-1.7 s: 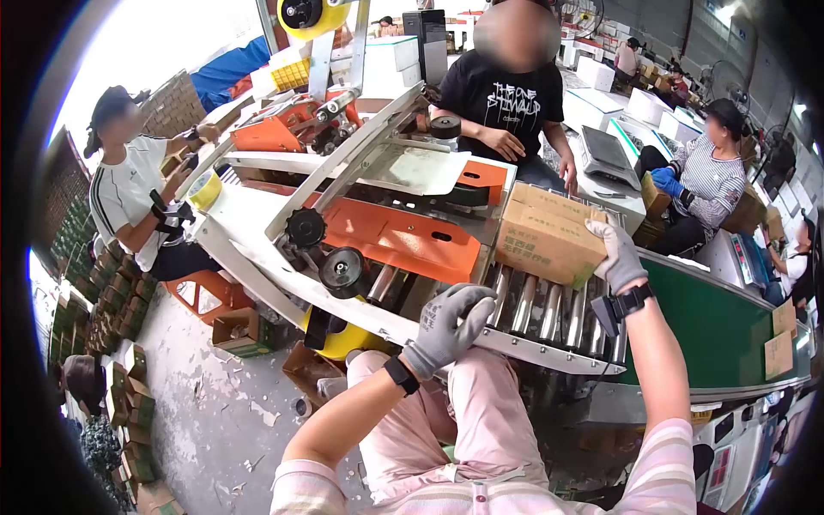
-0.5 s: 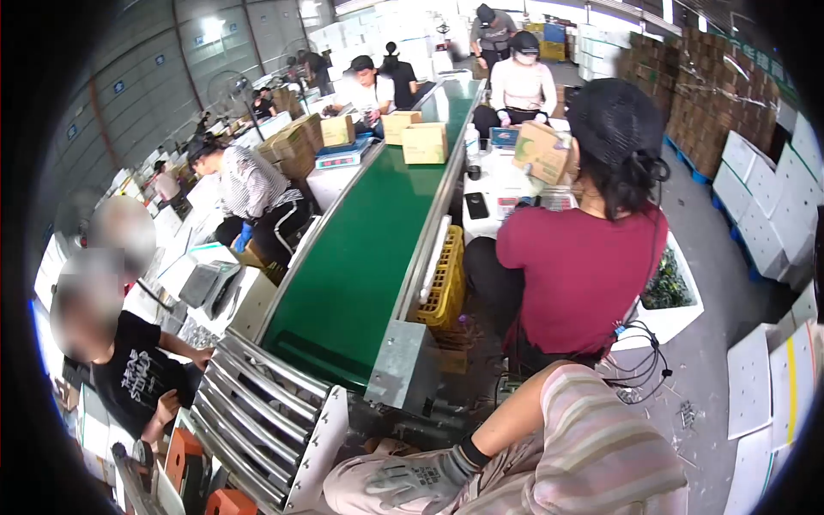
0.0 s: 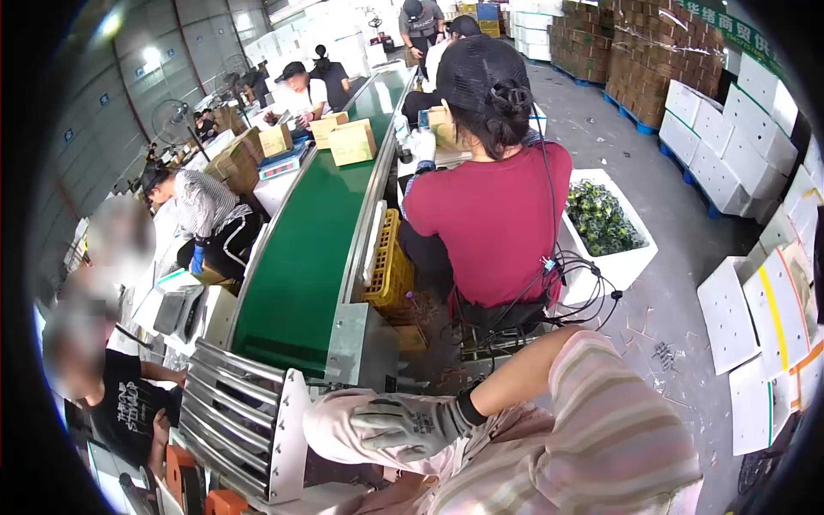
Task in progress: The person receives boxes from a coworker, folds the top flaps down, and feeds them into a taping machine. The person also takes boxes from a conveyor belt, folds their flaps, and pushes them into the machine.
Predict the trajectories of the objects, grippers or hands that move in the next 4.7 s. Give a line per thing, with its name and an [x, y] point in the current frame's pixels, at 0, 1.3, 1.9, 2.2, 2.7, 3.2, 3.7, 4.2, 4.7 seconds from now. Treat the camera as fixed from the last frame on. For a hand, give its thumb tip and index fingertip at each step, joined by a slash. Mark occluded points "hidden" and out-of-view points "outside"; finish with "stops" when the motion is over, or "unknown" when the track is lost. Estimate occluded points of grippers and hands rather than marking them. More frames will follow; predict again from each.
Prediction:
small cardboard box: [352, 142] [352, 142] [352, 142] [352, 142] [352, 142] [352, 142] [352, 142] [352, 142] [313, 232]

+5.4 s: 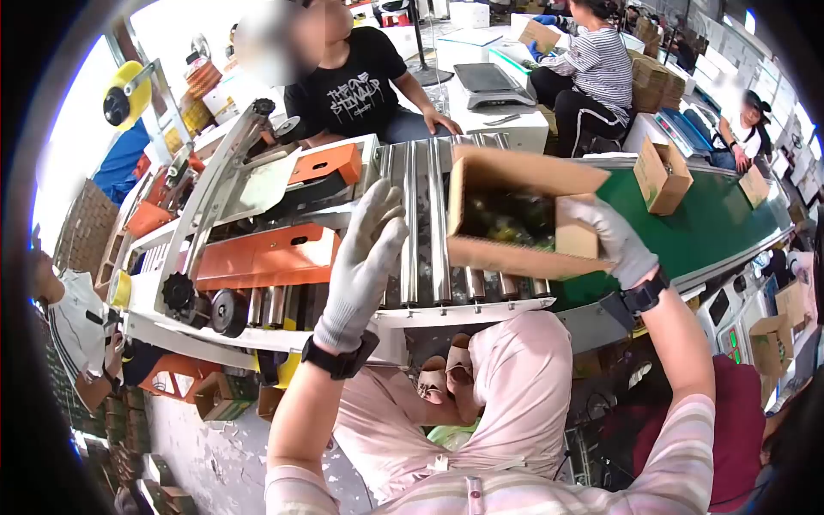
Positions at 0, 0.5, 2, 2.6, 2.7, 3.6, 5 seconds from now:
small cardboard box: [521, 215] [435, 261] [330, 195] [234, 232] hidden hidden hidden
left hand: [396, 229]/[385, 189] [394, 259]/[398, 206] [337, 317]/[327, 294] [333, 293]/[333, 298] [326, 290]/[331, 303] [319, 282]/[323, 309] [322, 284]/[326, 310]
right hand: [571, 203]/[558, 198] [538, 230]/[511, 196] [359, 159]/[366, 148] [445, 320]/[435, 271] [481, 361]/[476, 318] [497, 387]/[502, 362] [499, 382]/[502, 364]

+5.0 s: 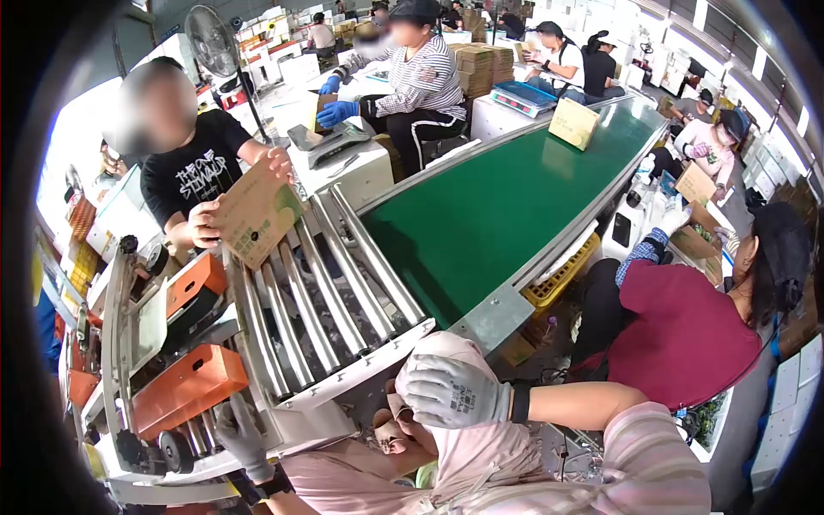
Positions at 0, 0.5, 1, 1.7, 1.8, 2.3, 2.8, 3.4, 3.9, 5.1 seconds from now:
right hand: [419, 416]/[412, 399] [421, 416]/[417, 400] [421, 414]/[419, 400] [421, 416]/[423, 403] [421, 417]/[422, 403] [423, 415]/[420, 401] [421, 414]/[417, 399] [421, 415]/[415, 399] [444, 397]/[440, 382] [615, 157]/[604, 162]

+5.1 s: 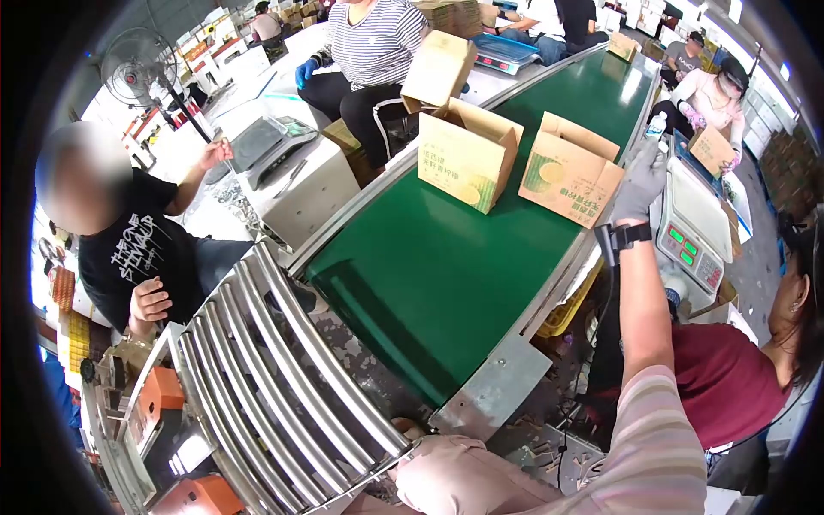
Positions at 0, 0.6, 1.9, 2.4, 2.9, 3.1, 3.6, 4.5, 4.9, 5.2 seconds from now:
small cardboard box: [570, 171] [558, 202] outside outside [163, 462] outside hidden hidden hidden hidden
small cardboard box: [466, 156] [466, 156] [466, 156] [466, 156] [466, 156] [466, 156] [393, 218] [276, 496] [275, 506] [275, 498]
left hand: [241, 514]/outside outside [230, 505]/[219, 481] [182, 470]/[160, 431] outside outside outside outside/[171, 475] outside/[222, 493] [241, 506]/[217, 474]
right hand: [651, 142]/[637, 150] [599, 210]/[591, 200] [300, 475]/[268, 407] [246, 412]/[232, 375] [151, 414]/[158, 371] [201, 352]/[224, 318] [391, 239]/[436, 234] [289, 461]/[263, 413] [353, 455]/[254, 458] [309, 494]/[266, 419]

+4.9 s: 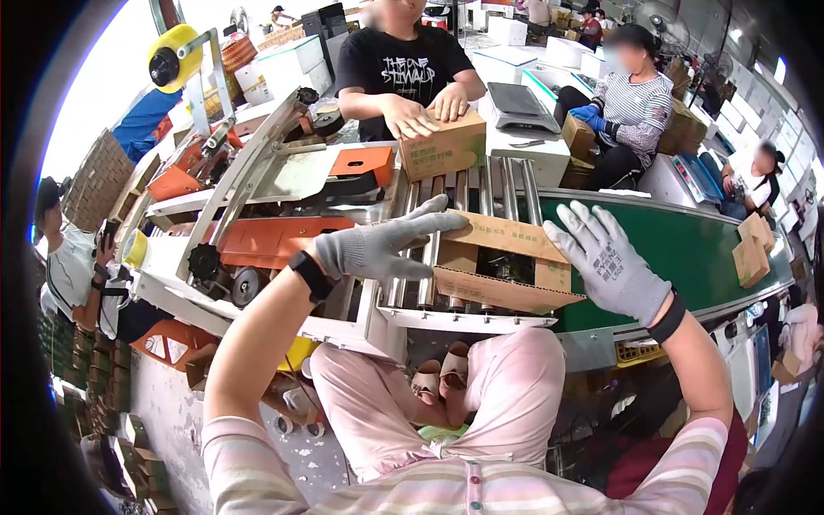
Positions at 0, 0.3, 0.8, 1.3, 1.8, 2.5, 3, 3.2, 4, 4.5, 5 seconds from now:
small cardboard box: [505, 263] [504, 260] [499, 261] [512, 253] [470, 222] [309, 196] hidden hidden hidden hidden hidden
left hand: [427, 276]/[462, 231] [474, 246]/[466, 221] [467, 250]/[451, 205] [481, 227]/[459, 191] [404, 195]/[398, 184] [361, 320]/[348, 281] [385, 296]/[382, 310] [374, 289]/[375, 312] [378, 295]/[374, 307] [367, 289]/[368, 316] [365, 286]/[362, 315]
right hand: [583, 267]/[559, 222] [555, 263]/[558, 220] [549, 258]/[557, 221] [549, 247]/[557, 214] [518, 207]/[518, 181] [356, 157]/[391, 143] [521, 355]/[539, 318] [513, 362]/[530, 333] [511, 366]/[519, 338] [507, 369]/[527, 341] [681, 306]/[676, 300]

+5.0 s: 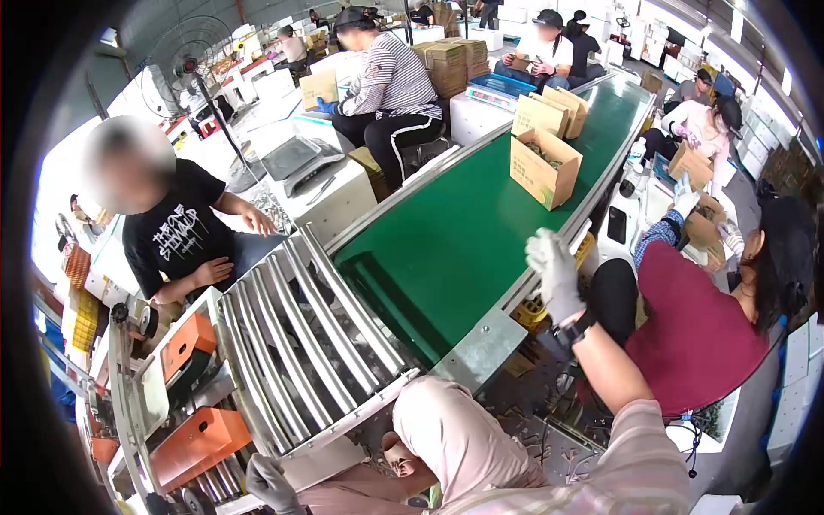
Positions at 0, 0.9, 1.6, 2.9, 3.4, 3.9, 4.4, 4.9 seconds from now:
small cardboard box: [545, 169] [438, 237] [229, 490] [327, 392] [309, 407] outside outside [214, 514]
left hand: [251, 455]/[272, 473] [262, 448]/[256, 445] [263, 400]/[202, 369] [250, 396]/[251, 378] [261, 398]/[252, 379] [277, 390]/[256, 383] [299, 425]/[254, 404] [289, 455]/[218, 384]
right hand: [546, 237]/[538, 233] [508, 197]/[488, 202] [346, 311]/[345, 310] [493, 392]/[483, 406] [477, 394]/[463, 407] [476, 412]/[471, 406] [456, 363]/[457, 373] [365, 281]/[336, 263]

